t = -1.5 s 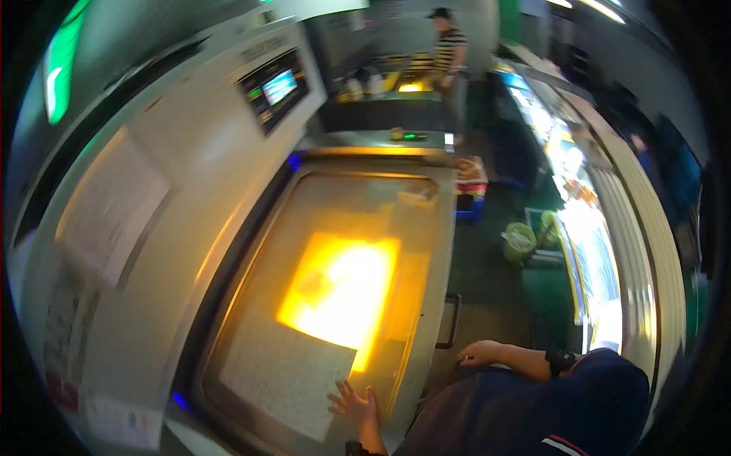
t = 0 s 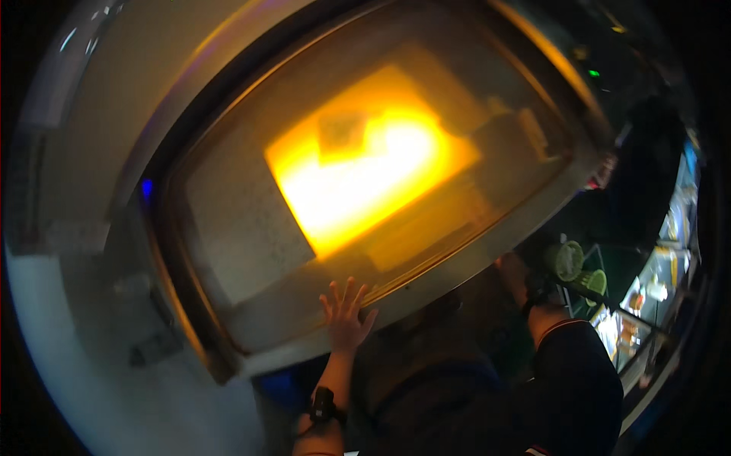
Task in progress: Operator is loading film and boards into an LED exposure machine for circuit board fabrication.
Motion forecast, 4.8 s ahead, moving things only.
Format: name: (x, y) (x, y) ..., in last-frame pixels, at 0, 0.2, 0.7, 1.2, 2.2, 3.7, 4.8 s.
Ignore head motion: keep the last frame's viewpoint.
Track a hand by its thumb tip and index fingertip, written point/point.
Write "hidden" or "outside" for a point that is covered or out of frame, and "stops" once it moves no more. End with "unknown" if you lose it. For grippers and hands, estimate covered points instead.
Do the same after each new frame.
yellow squeegee with blue edge: hidden hidden (492, 264) (579, 288) (296, 296) (326, 315) (281, 228)
left hand: (376, 308)/(363, 285) (382, 306)/(367, 284) (378, 299)/(363, 279) (375, 289)/(362, 270) (268, 322)/(266, 299) (295, 346)/(295, 316) (262, 262)/(256, 240)
right hand: (483, 255)/(483, 240) (488, 254)/(487, 239) (511, 280)/(504, 264) (565, 333)/(566, 327) (341, 287)/(324, 273) (368, 303)/(352, 288) (331, 208)/(307, 196)

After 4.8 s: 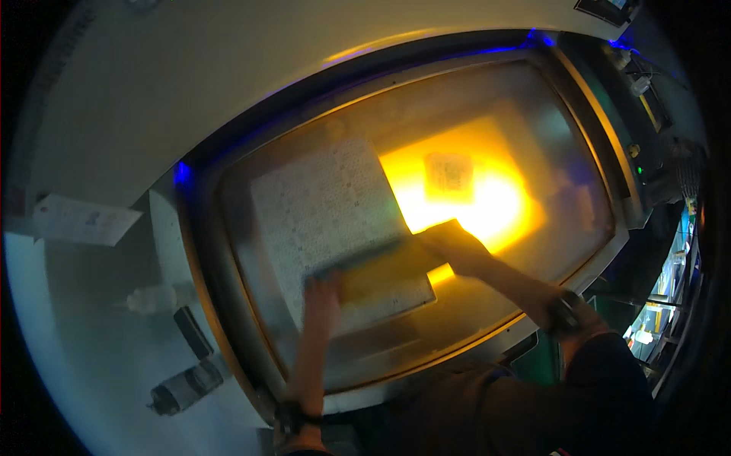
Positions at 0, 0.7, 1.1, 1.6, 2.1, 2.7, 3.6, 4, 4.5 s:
yellow squeegee with blue edge: (379, 266) (325, 176) (341, 142) (414, 331) (445, 338) (475, 344) hidden hidden (463, 290)
left hand: (340, 298)/(335, 272) (276, 212)/(282, 181) (299, 174)/(298, 149) (373, 361)/(371, 341) (443, 383)/(434, 369) (467, 356)/(456, 351) (400, 352)/(391, 347) (396, 331)/(386, 325) (441, 332)/(430, 322)
right hand: (444, 255)/(424, 238) (379, 169)/(356, 150) (399, 131)/(374, 116) (470, 324)/(459, 304) (626, 191)/(643, 179) (599, 245)/(609, 225) (513, 322)/(510, 314) (529, 290)/(528, 282) (502, 281)/(492, 265)

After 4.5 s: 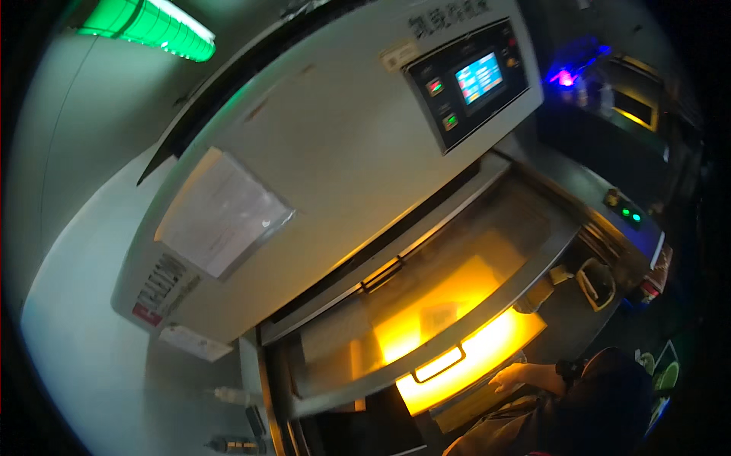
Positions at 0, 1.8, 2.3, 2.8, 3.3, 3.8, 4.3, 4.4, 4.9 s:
metal-framed clear lid with black handle: (386, 264) (329, 422) (229, 414) stops
large flexible black sheet: hidden outside outside (251, 444) (285, 432) (321, 422) (320, 437) (320, 442) (333, 429)
large film-covered patterned board: hidden hidden hidden (364, 417) (405, 419) (400, 413) (406, 411) (421, 407) (482, 415)
left hand: (459, 441)/(452, 435) outside (358, 450)/(340, 429) (327, 434)/(327, 429) (354, 442)/(349, 434) (344, 439)/(341, 431) unknown
right hand: (495, 392)/(489, 380) outside (399, 439)/(395, 423) (392, 427)/(392, 409) (433, 385)/(444, 371) (427, 382)/(434, 378) (435, 378)/(440, 379) (440, 384)/(446, 386) (522, 448)/(525, 443)

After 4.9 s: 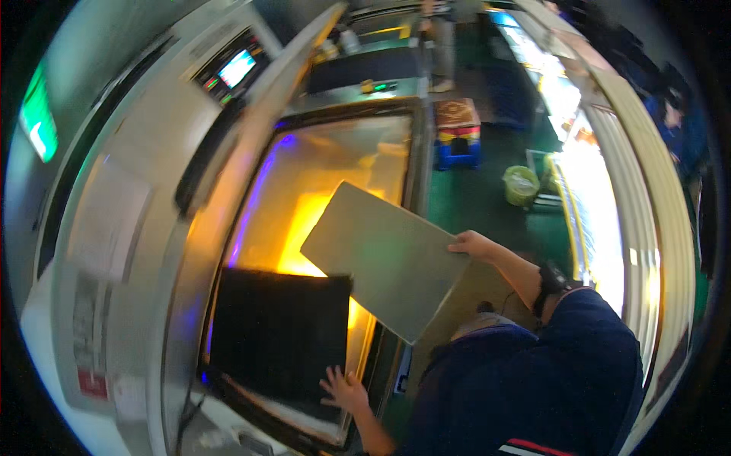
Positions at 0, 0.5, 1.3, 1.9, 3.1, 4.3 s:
large film-covered patterned board: (386, 260) (594, 188) hidden hidden hidden hidden
small dark rectangular board: hidden hidden hidden (660, 362) (466, 220) (312, 234)
small dark rectangular board: hidden hidden hidden hidden (538, 217) (333, 194)
left hand: (349, 374)/(337, 369) (366, 344)/(352, 332) (478, 339)/(483, 320) (643, 375)/(639, 378) (429, 292)/(423, 278) (376, 258)/(353, 252)
right hand: (447, 250)/(450, 251) (578, 227)/(574, 228) (627, 395)/(654, 383) unknown

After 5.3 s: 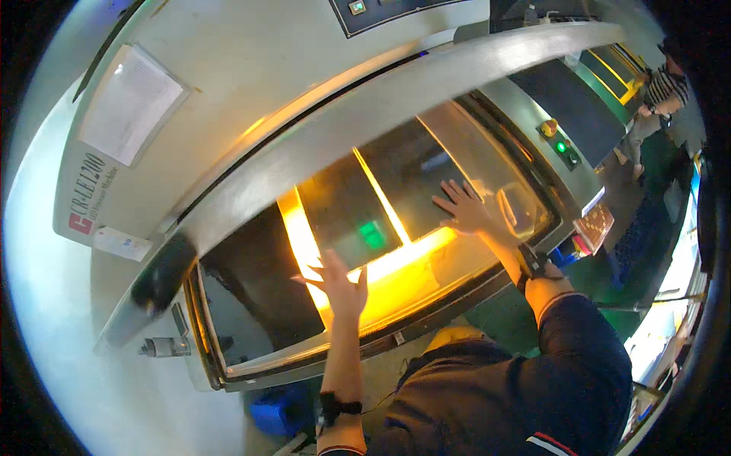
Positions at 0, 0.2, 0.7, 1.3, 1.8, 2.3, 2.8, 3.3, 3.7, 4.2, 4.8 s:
metal-framed clear lid with black handle: (331, 131) (331, 131) (351, 210) (327, 238) (369, 211) stops
yellow squeegee with blue edge: hidden hidden hidden hidden hidden hidden (382, 362) (470, 366) (412, 296) (338, 175) (352, 184)
left hand: (366, 266)/(322, 250) (187, 286)/(108, 299) (339, 369)/(326, 361) (387, 371)/(382, 368) (351, 389)/(335, 387) (376, 335)/(364, 327) (388, 346)/(380, 337) (422, 393)/(426, 379) (367, 332)/(368, 304) (305, 204)/(307, 183) (324, 218)/(320, 189)
right hand: (441, 222)/(435, 193) (427, 252)/(421, 224) (413, 391)/(404, 386) (390, 242)/(392, 212) (394, 241)/(395, 209) (406, 254)/(411, 226) (447, 330)/(445, 303) (521, 343)/(506, 328) (468, 275)/(450, 265) (386, 153)/(365, 149) (400, 171)/(379, 157)

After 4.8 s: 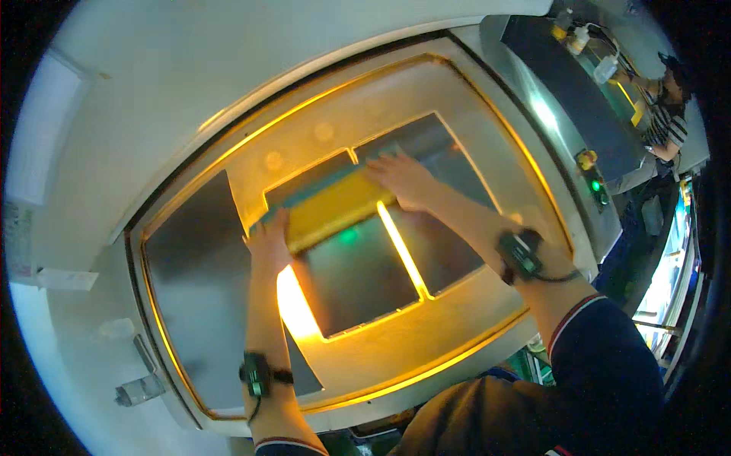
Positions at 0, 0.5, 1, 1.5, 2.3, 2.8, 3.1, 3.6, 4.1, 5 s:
yellow squeegee with blue edge: (329, 206) (453, 348) (374, 100) (485, 314) (489, 340) (344, 124) (355, 132) (451, 308) (461, 357) (369, 355)
left hand: (292, 248)/(284, 211) (389, 397)/(394, 359) (330, 137)/(335, 105) (423, 368)/(431, 329) (428, 382)/(433, 347) (298, 160)/(303, 129) (307, 169)/(311, 135) (392, 346)/(400, 311) (433, 398)/(418, 378) (304, 436)/(295, 427)
right hand: (395, 191)/(369, 171) (500, 327)/(482, 317) (431, 90)/(407, 77) (523, 301)/(505, 292) (530, 319)/(516, 303) (400, 103)/(376, 92) (414, 120)/(389, 103) (502, 288)/(482, 274) (502, 321)/(488, 320) (348, 333)/(333, 319)

